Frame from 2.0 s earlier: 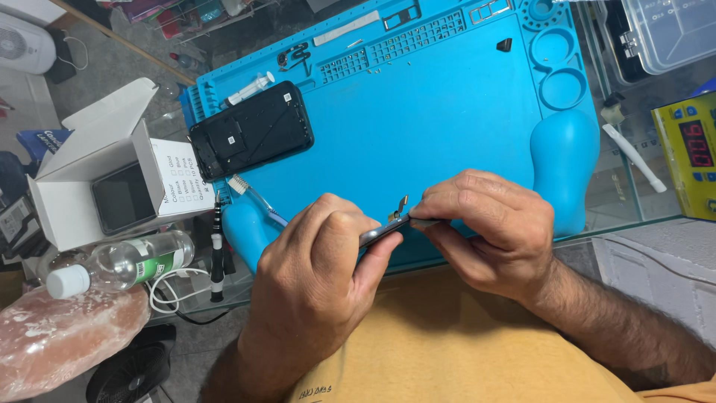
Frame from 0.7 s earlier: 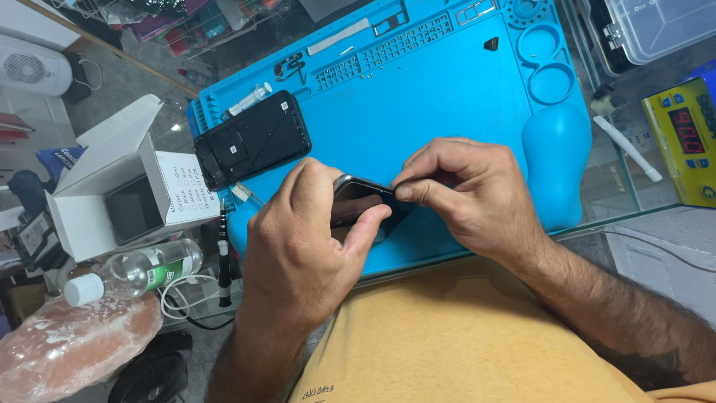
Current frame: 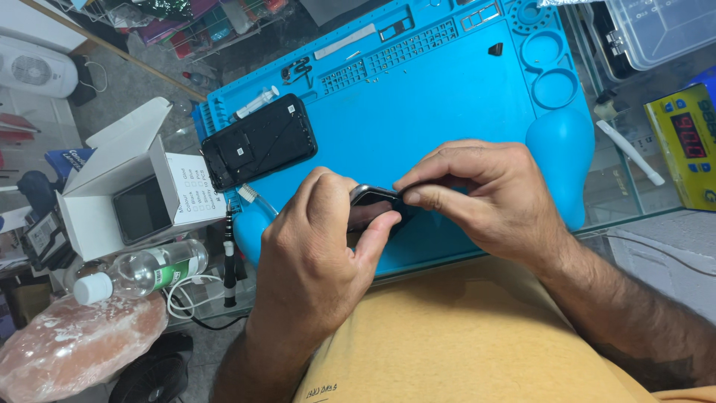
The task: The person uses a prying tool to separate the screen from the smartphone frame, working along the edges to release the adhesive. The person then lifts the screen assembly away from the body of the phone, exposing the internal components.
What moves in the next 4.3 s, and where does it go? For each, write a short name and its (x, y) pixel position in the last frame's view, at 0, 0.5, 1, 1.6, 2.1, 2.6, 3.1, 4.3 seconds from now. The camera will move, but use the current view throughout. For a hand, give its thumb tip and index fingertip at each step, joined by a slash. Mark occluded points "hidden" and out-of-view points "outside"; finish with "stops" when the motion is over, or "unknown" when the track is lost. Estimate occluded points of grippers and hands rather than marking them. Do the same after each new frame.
dark smartphone with silver frame: (369, 208) (375, 214) (376, 218) (376, 224) (377, 222) (377, 222) (389, 212) (395, 207)
thin metal prying card: (409, 190) (408, 198) (412, 199) (409, 210) (405, 209) (404, 208) (420, 199) (428, 199)
left hand: (395, 217)/(352, 201) (397, 222)/(360, 217) (398, 222)/(364, 221) (398, 221)/(368, 222) (397, 222)/(365, 224) (397, 223)/(368, 225) (405, 218)/(369, 229) (411, 208)/(384, 186)
right hand: (404, 192)/(400, 186) (403, 191)/(408, 193) (400, 194)/(406, 197) (388, 206)/(394, 204) (385, 205)/(394, 204) (385, 209)/(393, 206) (403, 202)/(408, 195) (412, 186)/(418, 195)

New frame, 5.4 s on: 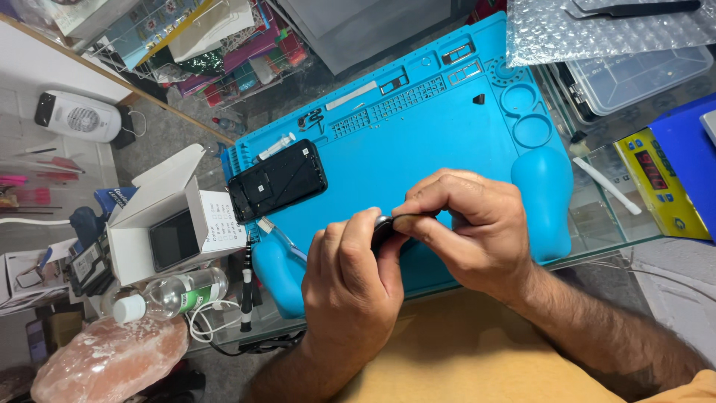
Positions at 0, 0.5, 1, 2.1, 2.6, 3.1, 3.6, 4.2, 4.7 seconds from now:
dark smartphone with silver frame: (383, 232) (383, 234) (383, 236) (383, 230) (382, 231) (382, 231) (383, 236) (364, 233) (373, 224)
thin metal prying card: (414, 216) (411, 219) (411, 221) (414, 217) (411, 221) (407, 223) (396, 228) (407, 212) (432, 206)
left hand: (396, 226)/(372, 212) (397, 231)/(370, 216) (398, 233)/(370, 218) (399, 229)/(374, 213) (398, 228)/(372, 218) (398, 230)/(374, 218) (399, 235)/(371, 217) (385, 235)/(359, 208) (402, 224)/(386, 211)
right hand: (399, 215)/(405, 218) (398, 212)/(401, 219) (396, 213)/(400, 220) (400, 218)/(398, 213) (401, 210)/(403, 218) (394, 212)/(398, 218) (384, 215)/(388, 217) (385, 212)/(390, 211) (423, 209)/(418, 206)

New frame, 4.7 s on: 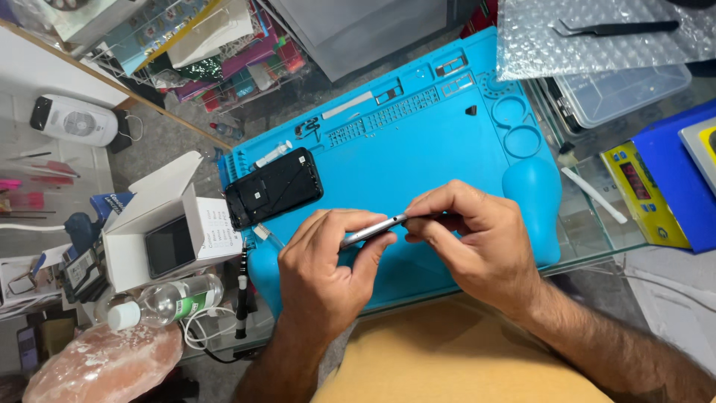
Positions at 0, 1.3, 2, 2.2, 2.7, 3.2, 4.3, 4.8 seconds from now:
dark smartphone with silver frame: (367, 234) (413, 239) (441, 223) (445, 224) (449, 224) (447, 223) (381, 222) (378, 217)
thin metal prying card: (425, 216) (457, 228) (466, 219) (467, 220) (468, 221) (469, 220) (394, 217) (396, 208)
left hand: (396, 234)/(380, 222) (432, 226)/(420, 226) (436, 232)/(438, 219) (436, 227)/(434, 225) (433, 220)/(434, 228) (435, 221)/(431, 228) (402, 221)/(379, 221) (399, 219)/(376, 220)
right hand: (416, 219)/(412, 216) (470, 209)/(452, 219) (473, 218)/(474, 221) (480, 220)/(475, 222) (480, 219)/(476, 222) (482, 216)/(476, 221) (393, 199)/(387, 212) (398, 195)/(395, 209)

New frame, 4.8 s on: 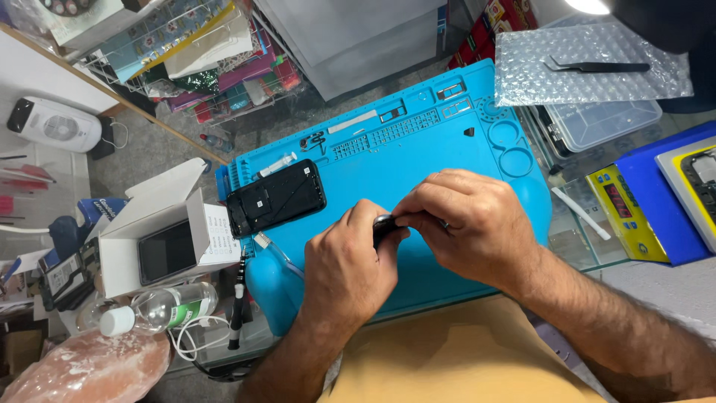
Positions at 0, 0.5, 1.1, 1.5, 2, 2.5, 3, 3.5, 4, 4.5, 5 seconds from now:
dark smartphone with silver frame: (383, 227) (377, 234) (339, 242) (342, 246) (337, 247) (403, 233) (391, 237) (343, 261) (341, 248) (345, 239) (344, 239)
thin metal prying card: (405, 217) (399, 223) (428, 220) (454, 226) (459, 221) (465, 217) (483, 244) (481, 246) (393, 240) (384, 228) (380, 229)
left hand: (403, 230)/(381, 230) (396, 234)/(378, 236) (319, 226)/(317, 221) (296, 222)/(313, 207) (323, 241)/(317, 224) (409, 239)/(405, 233) (392, 254)/(385, 216) (332, 279)/(322, 266) (348, 250)/(342, 238) (354, 241)/(348, 231) (355, 239)/(346, 232)
right hand: (407, 205)/(405, 218) (395, 211)/(396, 220) (432, 237)/(420, 208) (464, 247)/(439, 232) (430, 235)/(422, 241) (467, 218)/(466, 210) (487, 248)/(491, 248) (465, 238)/(466, 241) (390, 231)/(389, 237) (380, 224)/(380, 229) (371, 224)/(371, 227)

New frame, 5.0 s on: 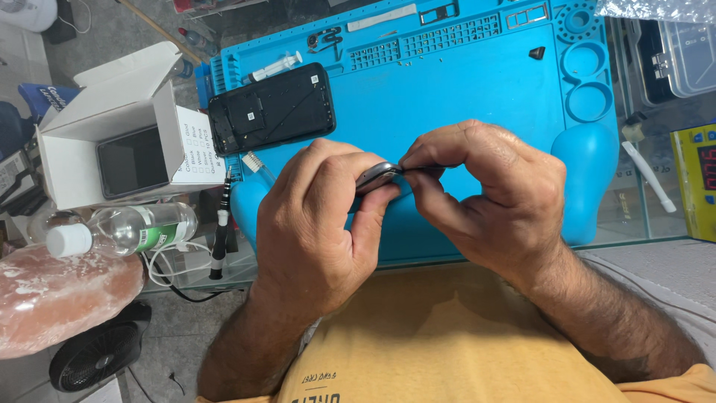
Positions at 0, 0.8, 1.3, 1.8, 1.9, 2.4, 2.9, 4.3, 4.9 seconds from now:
dark smartphone with silver frame: (376, 178) (376, 176) (370, 175) (372, 176) (372, 177) (369, 178) (365, 180) (350, 182) (352, 181)
thin metal prying card: (423, 169) (427, 167) (429, 164) (430, 165) (430, 164) (428, 166) (434, 167) (417, 163) (396, 164)
left hand: (391, 180)/(380, 168) (392, 180)/(375, 167) (388, 176)/(369, 166) (384, 172)/(366, 161) (383, 172)/(364, 162) (371, 168)/(349, 162) (362, 170)/(332, 165) (368, 183)/(348, 170) (372, 182)/(352, 172)
right hand: (411, 162)/(414, 165) (410, 158)/(410, 159) (409, 159)/(412, 160) (415, 158)/(418, 159) (417, 159)/(418, 160) (414, 164)/(418, 161) (423, 167)/(424, 161) (387, 159)/(395, 159) (402, 154)/(399, 157)

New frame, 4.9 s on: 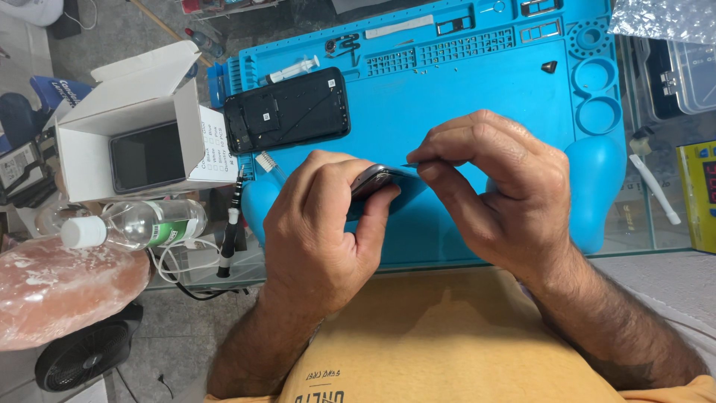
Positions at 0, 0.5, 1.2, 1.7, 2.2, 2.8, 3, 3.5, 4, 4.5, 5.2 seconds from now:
thin metal prying card: (416, 166) (418, 166) (422, 171) (418, 174) (426, 172) (423, 171) (421, 167) (460, 140) (434, 165) (423, 172) (414, 169)
right hand: (422, 156)/(420, 159) (412, 156)/(416, 160) (413, 161)/(418, 164) (409, 159)/(412, 167) (402, 158)/(409, 169) (413, 161)/(417, 170) (417, 161)/(419, 160) (484, 144)/(423, 131) (417, 172)/(434, 158) (412, 167)/(418, 167) (402, 166)/(409, 162)

